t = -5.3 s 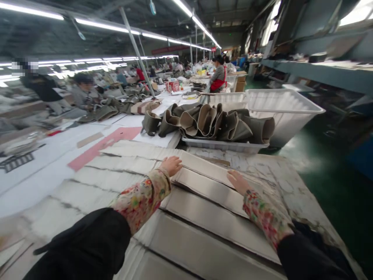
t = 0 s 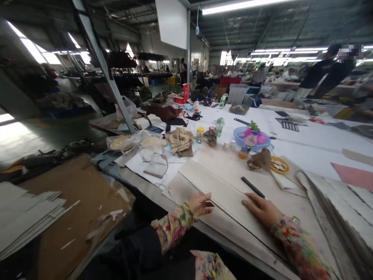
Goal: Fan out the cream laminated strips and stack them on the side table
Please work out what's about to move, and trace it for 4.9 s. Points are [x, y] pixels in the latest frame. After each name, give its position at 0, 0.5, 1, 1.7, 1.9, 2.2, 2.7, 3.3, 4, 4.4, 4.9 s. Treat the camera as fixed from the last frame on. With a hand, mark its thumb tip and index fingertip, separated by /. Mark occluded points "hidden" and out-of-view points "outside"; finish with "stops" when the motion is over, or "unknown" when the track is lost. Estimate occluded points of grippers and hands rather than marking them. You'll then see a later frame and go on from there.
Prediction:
bunch of cream laminated strips: [227, 199] [230, 215] [231, 215] [233, 216] [235, 216] [236, 216] [239, 218] [238, 226] [236, 237] outside outside
left hand: [212, 197]/[210, 198] [187, 194]/[187, 188] [187, 194]/[190, 187] [188, 192]/[191, 187] [192, 188]/[192, 188] [192, 191]/[192, 191] [195, 191]/[193, 191] [174, 193]/[178, 187] [196, 175]/[199, 169] [207, 178]/[207, 171] outside
right hand: [242, 203]/[241, 196] [223, 213]/[224, 196] [218, 216]/[218, 197] [222, 219]/[221, 200] [222, 219]/[221, 200] [224, 206]/[226, 198] [226, 205]/[228, 203] unknown

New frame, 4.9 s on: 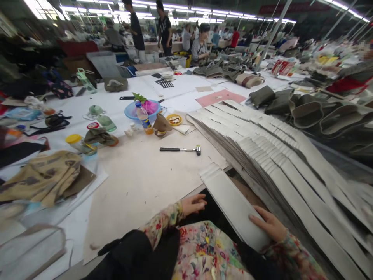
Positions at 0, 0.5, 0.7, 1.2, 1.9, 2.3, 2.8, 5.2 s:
bunch of cream laminated strips: [242, 214] [257, 217] [263, 220] [263, 227] [336, 205] [363, 183] [346, 166] hidden
left hand: [203, 205]/[206, 198] [235, 184]/[232, 184] [242, 181]/[239, 180] unknown
right hand: [250, 216]/[245, 210] [263, 220]/[252, 214] [269, 221]/[259, 215] [287, 248]/[283, 256] outside outside [361, 175]/[357, 176] unknown

